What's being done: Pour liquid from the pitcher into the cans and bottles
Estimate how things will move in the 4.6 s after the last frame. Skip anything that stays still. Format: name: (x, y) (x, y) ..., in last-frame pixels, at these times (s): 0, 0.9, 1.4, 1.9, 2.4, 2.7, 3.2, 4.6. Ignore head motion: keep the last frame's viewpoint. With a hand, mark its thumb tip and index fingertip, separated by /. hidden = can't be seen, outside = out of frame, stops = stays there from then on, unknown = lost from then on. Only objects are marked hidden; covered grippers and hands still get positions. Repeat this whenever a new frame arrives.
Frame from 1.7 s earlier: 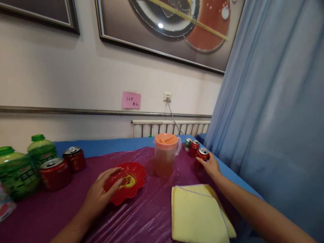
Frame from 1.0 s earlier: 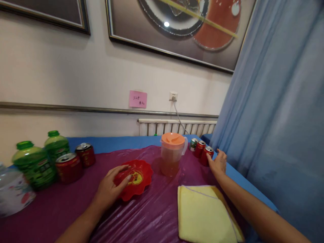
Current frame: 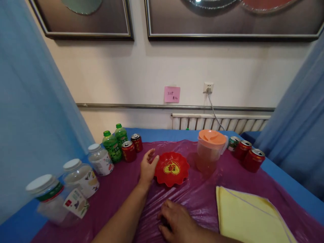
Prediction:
red can with silver top: (129, 151) (129, 151) (128, 149) (132, 149) (165, 159) (181, 165) (184, 162) (167, 160)
left hand: (158, 156)/(153, 151) (138, 150)/(137, 151) (135, 151)/(122, 149) (140, 151)/(131, 150) (173, 164)/(162, 152) (181, 171)/(174, 157) (180, 175)/(177, 156) (170, 169)/(164, 156)
right hand: (161, 232)/(159, 223) outside/(157, 226) (165, 219)/(164, 222) (165, 213)/(165, 219) (177, 199)/(175, 194) (172, 175)/(185, 156) (182, 171)/(183, 153) (216, 132)/(219, 142)

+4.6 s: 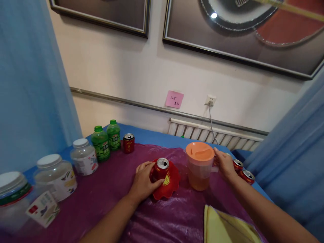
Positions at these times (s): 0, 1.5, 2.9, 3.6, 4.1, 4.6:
clear pitcher with orange lid: (200, 166) (195, 176) stops
red can with silver top: (160, 169) (164, 176) stops
left hand: (162, 179)/(157, 164) (165, 188)/(163, 171) stops
right hand: (215, 148)/(216, 159) (197, 152)/(211, 160) stops

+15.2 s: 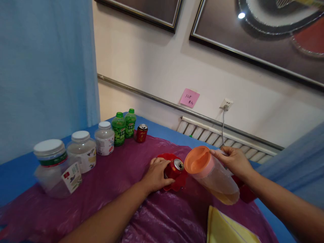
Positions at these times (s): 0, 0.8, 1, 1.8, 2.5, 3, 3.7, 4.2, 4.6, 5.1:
clear pitcher with orange lid: (212, 174) (211, 174) (211, 174) (210, 176) (210, 176) (210, 176) (211, 168) (219, 167) stops
red can with silver top: (175, 169) (174, 170) (174, 170) (174, 170) (174, 170) (175, 170) (173, 163) (176, 162) (180, 167) (208, 180)
left hand: (173, 182)/(173, 164) (173, 183)/(173, 164) (173, 182)/(173, 164) (173, 182)/(173, 164) (173, 183)/(173, 164) (173, 182)/(173, 164) (172, 173)/(169, 157) (173, 171)/(169, 156) (175, 176)/(173, 160) (177, 178)/(178, 161)
right hand: (211, 151)/(225, 160) (211, 151)/(225, 160) (211, 151)/(224, 161) (209, 152)/(223, 161) (209, 152)/(223, 162) (209, 153)/(224, 162) (230, 157)/(229, 166) (247, 171)/(246, 171) (179, 186)/(188, 167) (192, 189)/(200, 172)

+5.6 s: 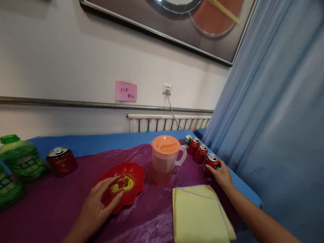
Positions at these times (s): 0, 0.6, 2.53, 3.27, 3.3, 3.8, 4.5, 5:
clear pitcher with orange lid: (166, 159) (166, 159) (166, 159) (166, 159) (166, 159) (166, 159) (167, 163) (161, 166)
red can with black rim: (62, 162) (62, 162) (94, 166) (122, 196) (121, 196) (116, 184) (115, 187) (118, 188)
left hand: (120, 192)/(119, 179) (113, 189)/(112, 180) (99, 164)/(84, 156) (121, 211)/(126, 181) (120, 211)/(126, 181) (121, 189)/(115, 172) (119, 192)/(112, 176) (120, 197)/(116, 178)
right hand: (206, 164)/(213, 161) (194, 185)/(196, 173) unknown

